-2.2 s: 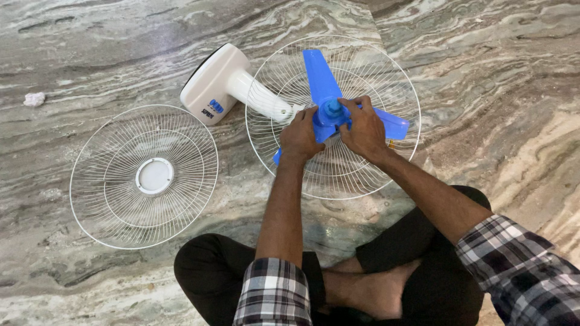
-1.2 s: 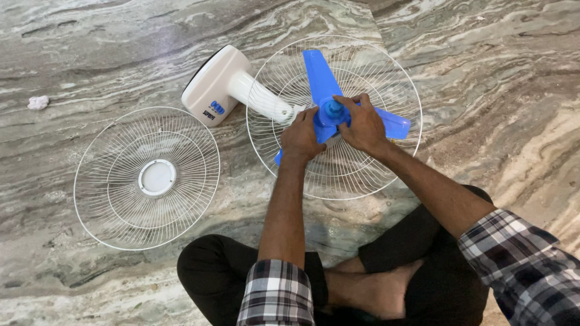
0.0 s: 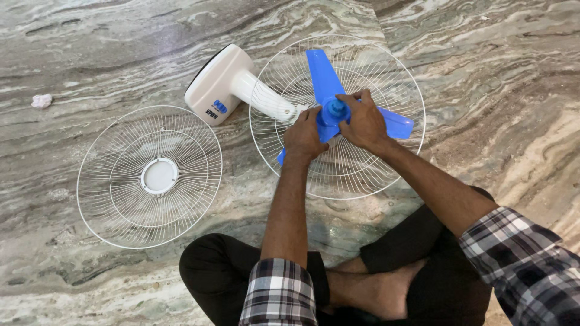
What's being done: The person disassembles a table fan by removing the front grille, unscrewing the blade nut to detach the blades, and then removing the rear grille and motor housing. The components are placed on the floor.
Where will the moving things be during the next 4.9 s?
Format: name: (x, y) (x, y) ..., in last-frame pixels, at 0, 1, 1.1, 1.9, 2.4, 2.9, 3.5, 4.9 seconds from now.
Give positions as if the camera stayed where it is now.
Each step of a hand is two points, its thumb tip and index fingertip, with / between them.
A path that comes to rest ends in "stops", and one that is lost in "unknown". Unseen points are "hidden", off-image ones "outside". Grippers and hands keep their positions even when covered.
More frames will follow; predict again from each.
right hand: (343, 123)/(340, 96) (344, 120)/(348, 100) (342, 124)/(339, 96) (348, 124)/(345, 110) (343, 129)/(344, 105) (341, 131)/(344, 104) stops

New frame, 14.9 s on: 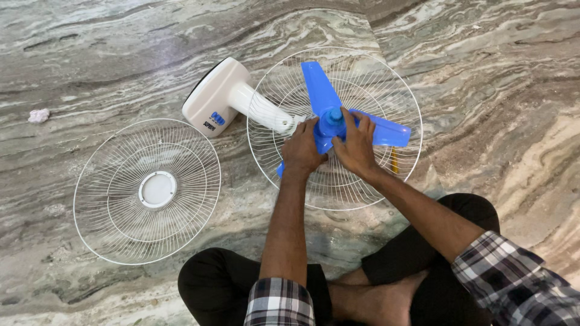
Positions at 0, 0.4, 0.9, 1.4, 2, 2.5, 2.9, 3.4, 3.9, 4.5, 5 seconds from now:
blue blade cap nut: (335, 116) (336, 115) (337, 115) (336, 114) (336, 118) (338, 117) (336, 115) (347, 114) (348, 131) (291, 129) (202, 174)
left hand: (327, 160)/(315, 118) (328, 159)/(316, 118) (328, 160)/(316, 118) (327, 159)/(316, 118) (330, 159)/(317, 120) (329, 161)/(317, 120) (328, 162)/(316, 121) (332, 161)/(315, 122) (346, 145)/(329, 113) (304, 131)/(283, 114) (219, 169)/(197, 165)
right hand: (335, 140)/(344, 108) (340, 136)/(350, 104) (337, 147)/(351, 114) (340, 154)/(350, 119) (335, 139)/(350, 108) (334, 127)/(339, 112) (331, 116)/(353, 113) (359, 100)/(348, 116) (358, 121)/(343, 132) (343, 139)/(330, 147) (345, 142)/(338, 147)

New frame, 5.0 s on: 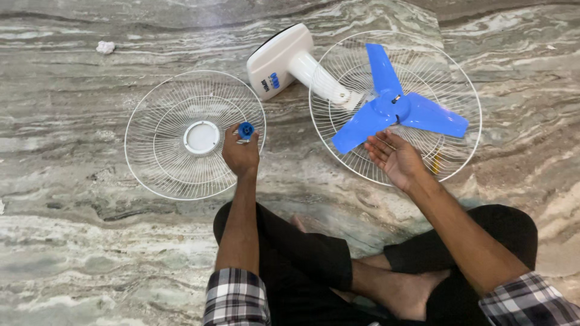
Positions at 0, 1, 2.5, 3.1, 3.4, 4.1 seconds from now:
blue blade cap nut: (246, 131) (224, 150) (221, 154) stops
blue three-blade fan propeller: (391, 105) (391, 105) (385, 107) (389, 107) (392, 104) (311, 55)
left hand: (258, 132)/(239, 125) (254, 148)/(237, 146) (354, 147)/(340, 125) (349, 142)/(340, 122) (349, 138)/(341, 119) (302, 115)/(271, 100)
right hand: (387, 133)/(379, 136) (394, 134)/(386, 136) (408, 141)/(430, 102) (411, 140)/(432, 102) (414, 137)/(435, 98) (401, 114)/(435, 76)

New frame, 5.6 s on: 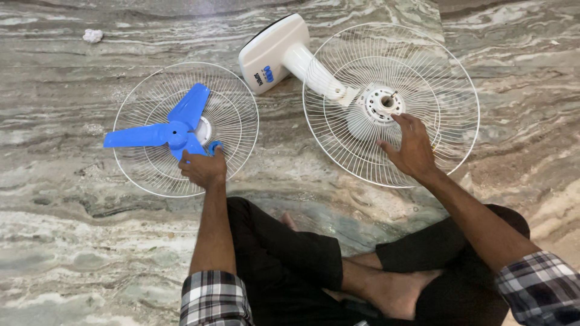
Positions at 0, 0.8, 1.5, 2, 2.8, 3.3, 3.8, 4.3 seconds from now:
left hand: (220, 148)/(181, 153) (345, 118)/(348, 89) (384, 135)/(370, 95) (386, 125)/(367, 96) (386, 128)/(365, 98) (386, 127)/(370, 91) (379, 126)/(377, 93) (391, 130)/(369, 94)
right hand: (380, 144)/(396, 115) (372, 118)/(395, 101) (372, 118)/(394, 103) (371, 118)/(393, 100) (373, 120)/(399, 84) (367, 116)/(396, 84) (368, 111)/(389, 102) (374, 122)/(385, 98)

